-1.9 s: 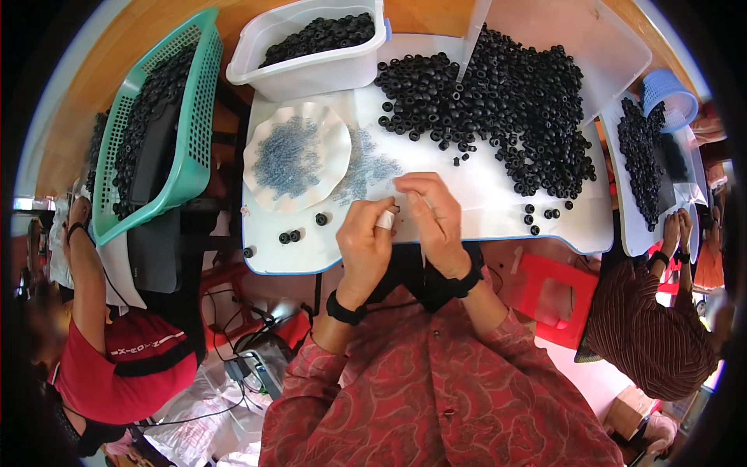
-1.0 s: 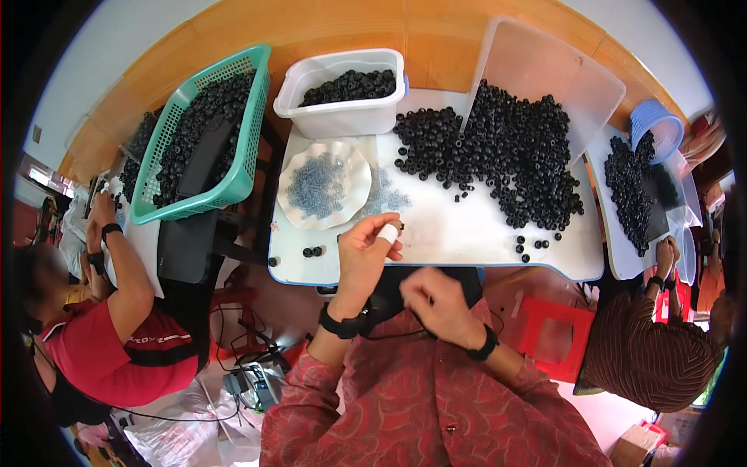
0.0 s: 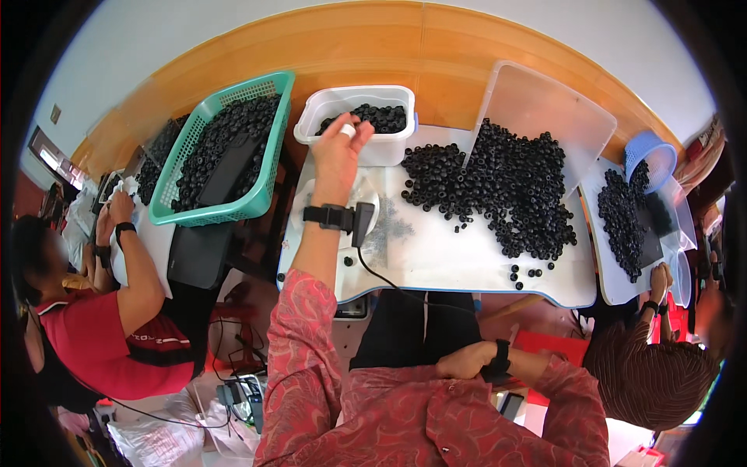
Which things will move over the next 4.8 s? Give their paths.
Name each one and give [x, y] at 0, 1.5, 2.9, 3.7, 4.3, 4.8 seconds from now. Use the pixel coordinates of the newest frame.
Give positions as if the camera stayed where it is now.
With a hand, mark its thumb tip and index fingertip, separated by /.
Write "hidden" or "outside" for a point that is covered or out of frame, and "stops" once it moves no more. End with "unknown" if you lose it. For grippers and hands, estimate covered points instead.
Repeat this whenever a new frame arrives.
left hand: [348, 132]/[351, 117] [396, 256]/[398, 244] [400, 244]/[401, 237] [427, 267]/[436, 267] [440, 226]/[448, 214] [441, 235]/[446, 222]
right hand: [448, 393]/[447, 389] [410, 419]/[372, 418] [435, 329]/[431, 321] [445, 271]/[441, 261] [470, 250]/[472, 249] [469, 252]/[471, 251]

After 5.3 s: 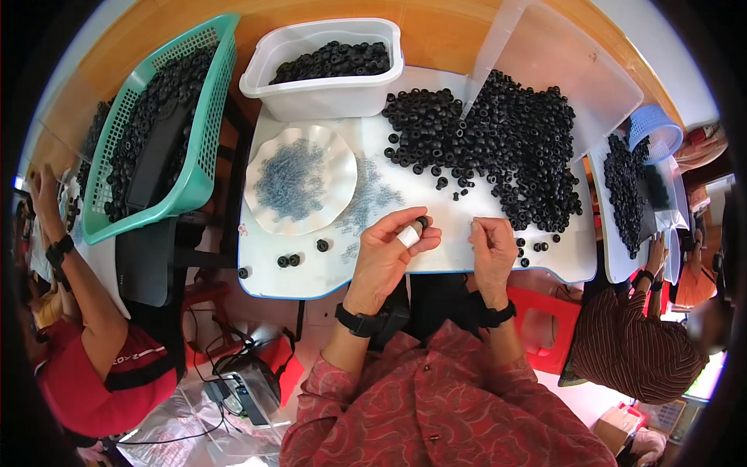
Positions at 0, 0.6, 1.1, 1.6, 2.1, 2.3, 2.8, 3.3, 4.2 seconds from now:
black round plastic shell: [423, 222] [409, 224] [422, 243] [425, 248] [429, 255] [430, 264] [427, 263] [424, 260] [423, 258]
tiny translucent ring: hidden hidden hidden [446, 256] hidden hidden hidden [430, 255] hidden
left hand: [417, 232]/[423, 209] [402, 236]/[409, 210] [417, 255]/[419, 227] [417, 257]/[421, 235] [422, 264]/[425, 243] [424, 271]/[430, 250] [417, 269]/[424, 249] stops
right hand: [475, 225]/[477, 224] [477, 227]/[478, 227] [475, 225]/[476, 224] [452, 254]/[451, 245] [441, 261]/[439, 254] [440, 270]/[439, 261] [441, 271]/[438, 267] [443, 256]/[439, 250] [458, 217]/[457, 201]

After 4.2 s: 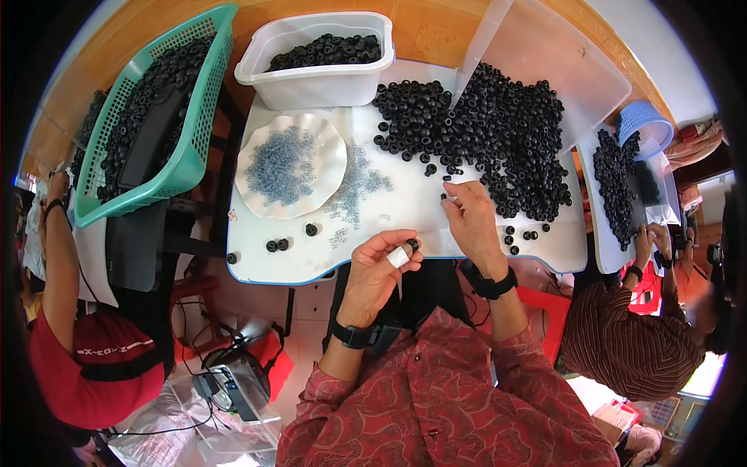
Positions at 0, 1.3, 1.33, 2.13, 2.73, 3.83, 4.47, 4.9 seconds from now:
small black plastic insert: [444, 196] [423, 234] [423, 235] [428, 243] [426, 243] [428, 249] [427, 252] [427, 256]
right hand: [447, 205]/[446, 189] [429, 240]/[430, 213] [428, 239]/[430, 214] [433, 245]/[438, 226] [432, 247]/[437, 229] [433, 251]/[437, 236] [431, 255]/[435, 243] [431, 257]/[436, 248]

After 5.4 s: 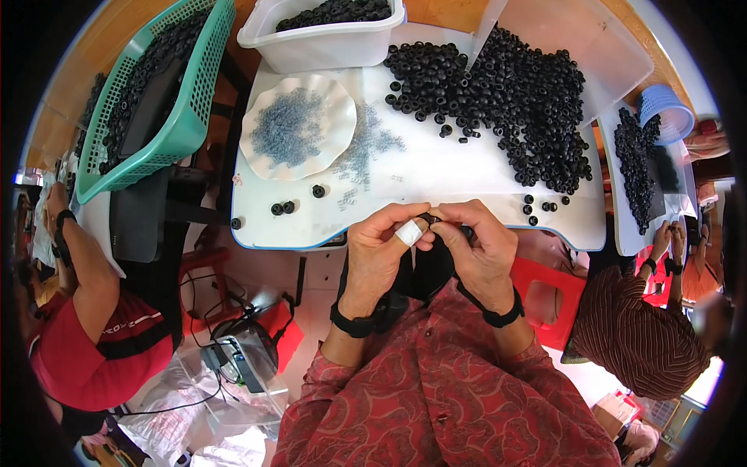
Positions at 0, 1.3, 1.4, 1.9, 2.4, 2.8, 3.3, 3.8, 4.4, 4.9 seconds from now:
left hand: [421, 223]/[426, 206] [421, 229]/[430, 214] [423, 232]/[433, 216] [424, 232]/[434, 218] [425, 233]/[434, 217] [426, 236]/[435, 220] [413, 197]/[422, 184] [416, 194]/[425, 180] [428, 207]/[430, 194] [428, 214]/[429, 202]
right hand: [441, 223]/[445, 210] [438, 233]/[445, 217] [440, 234]/[448, 214] [445, 235]/[446, 224] [445, 234]/[443, 224] [441, 239]/[441, 233] [431, 200]/[431, 196] [433, 196]/[429, 189] [435, 186]/[408, 177] [432, 189]/[413, 187]

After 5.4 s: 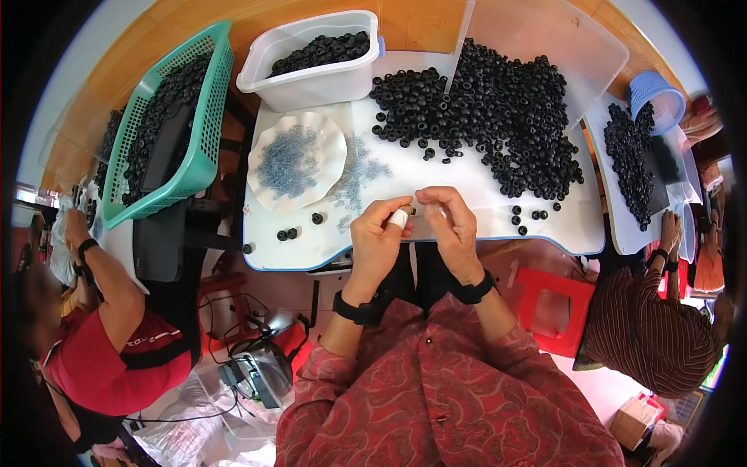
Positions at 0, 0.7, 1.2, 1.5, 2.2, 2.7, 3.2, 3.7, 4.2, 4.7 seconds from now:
black round plastic shell: [430, 153] [430, 153] [430, 153] [430, 153] [430, 152] [432, 170] [433, 202] [417, 207] [412, 219] [413, 243]
small black plastic insert: hidden hidden hidden hidden hidden hidden hidden [437, 210] [445, 204] [458, 186]
left hand: [400, 216]/[409, 200] [411, 224]/[419, 214] [298, 60]/[302, 47] [325, 79]/[328, 73] [417, 159]/[420, 150] [418, 181]/[429, 163] [420, 216]/[426, 191] [415, 210]/[418, 195] [407, 222]/[413, 205] [409, 243]/[417, 228]
right hand: [429, 209]/[424, 196] [429, 220]/[429, 215] [438, 198]/[440, 195] [440, 199]/[441, 197] [440, 199]/[443, 196] [444, 198]/[449, 192] [441, 208]/[440, 199] [441, 210]/[442, 206] [452, 207]/[453, 199] [461, 190]/[459, 181]

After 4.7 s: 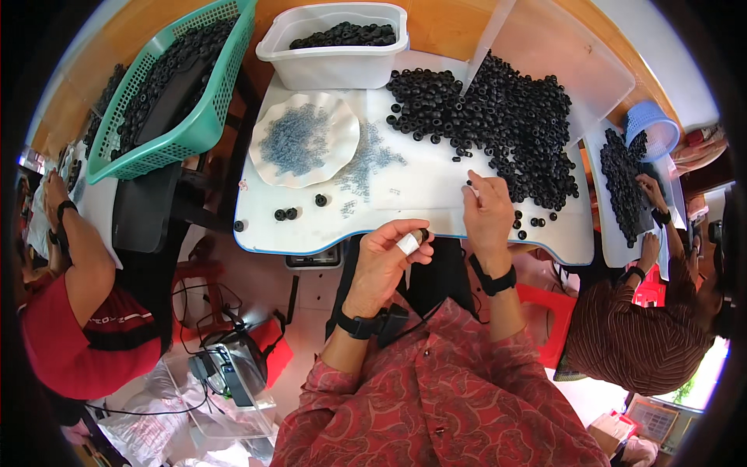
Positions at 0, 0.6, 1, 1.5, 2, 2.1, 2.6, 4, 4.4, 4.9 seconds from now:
black round plastic shell: [423, 235] [388, 225] [389, 224] [399, 229] [404, 231] [404, 231] [414, 233] [428, 231] [426, 231] [422, 234]
small black plastic insert: [469, 183] [470, 181] [470, 181] [470, 181] [470, 181] [470, 181] [470, 181] [439, 217] [436, 220] [435, 224]
tiny translucent ring: hidden hidden [398, 221] [405, 223] [412, 226] [412, 226] hidden hidden hidden hidden
left hand: [416, 235]/[424, 221] [380, 231]/[389, 212] [382, 228]/[389, 211] [392, 231]/[399, 216] [396, 235]/[406, 218] [396, 235]/[405, 217] [406, 237]/[413, 221] [419, 235]/[428, 216] [417, 235]/[426, 216] [413, 237]/[426, 219]
right hand: [467, 189]/[467, 180] [404, 192]/[406, 190] [408, 222]/[412, 216] [410, 231]/[416, 225] [420, 227]/[420, 224] [424, 229]/[421, 224] [432, 236]/[422, 232] [445, 223]/[448, 215] [442, 226]/[440, 213] [440, 229]/[436, 215]

